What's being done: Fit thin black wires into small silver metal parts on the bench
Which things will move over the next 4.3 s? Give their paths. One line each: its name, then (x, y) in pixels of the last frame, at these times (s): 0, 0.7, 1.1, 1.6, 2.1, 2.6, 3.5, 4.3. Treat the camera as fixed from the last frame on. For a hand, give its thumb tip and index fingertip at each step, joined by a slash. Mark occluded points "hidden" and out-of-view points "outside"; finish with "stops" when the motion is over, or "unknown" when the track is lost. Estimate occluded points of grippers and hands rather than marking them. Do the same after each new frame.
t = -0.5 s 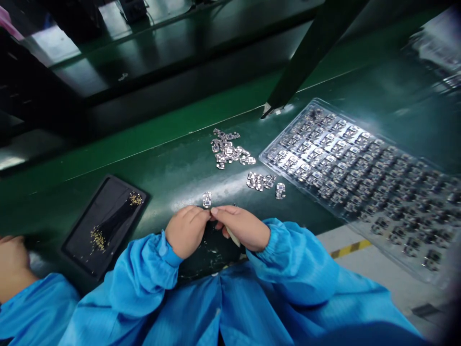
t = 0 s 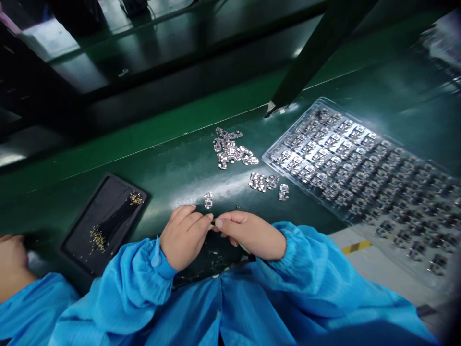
cream pointed stick tool: (243, 247) (227, 198) (221, 195) (220, 196) (218, 196) hidden hidden hidden
small silver metal part: (208, 200) (209, 199) (209, 198) (209, 196) (208, 191) (207, 191) (115, 161) (115, 161)
thin black wire: (213, 222) (190, 190) (183, 190) (183, 190) (183, 191) (183, 191) hidden hidden
left hand: (205, 225)/(213, 218) (204, 203)/(206, 201) (205, 203)/(206, 201) (206, 203)/(206, 202) (206, 203)/(206, 202) (205, 204)/(206, 202) (128, 203)/(127, 201) (126, 205)/(129, 207)
right hand: (215, 222)/(215, 234) (230, 180)/(227, 176) (229, 188)/(227, 181) (225, 191)/(225, 182) (223, 192)/(221, 184) (210, 183)/(207, 182) (227, 163)/(224, 155) (210, 209)/(199, 209)

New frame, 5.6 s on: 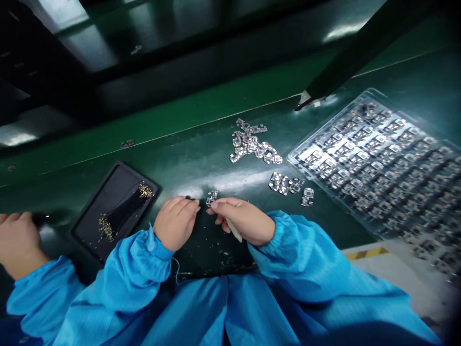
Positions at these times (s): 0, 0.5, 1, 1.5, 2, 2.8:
small bunch of thin black wires: (204, 205) (238, 216) (224, 224) stops
left hand: (196, 211)/(199, 202) (176, 214)/(171, 202) (231, 242)/(232, 227) (206, 243)/(209, 230) (202, 243)/(204, 230) (221, 246)/(214, 221)
right hand: (213, 203)/(208, 209) (252, 223)/(246, 216) (285, 242)/(279, 233) (256, 233)/(253, 224) (238, 229)/(236, 229) (266, 265)/(263, 274)

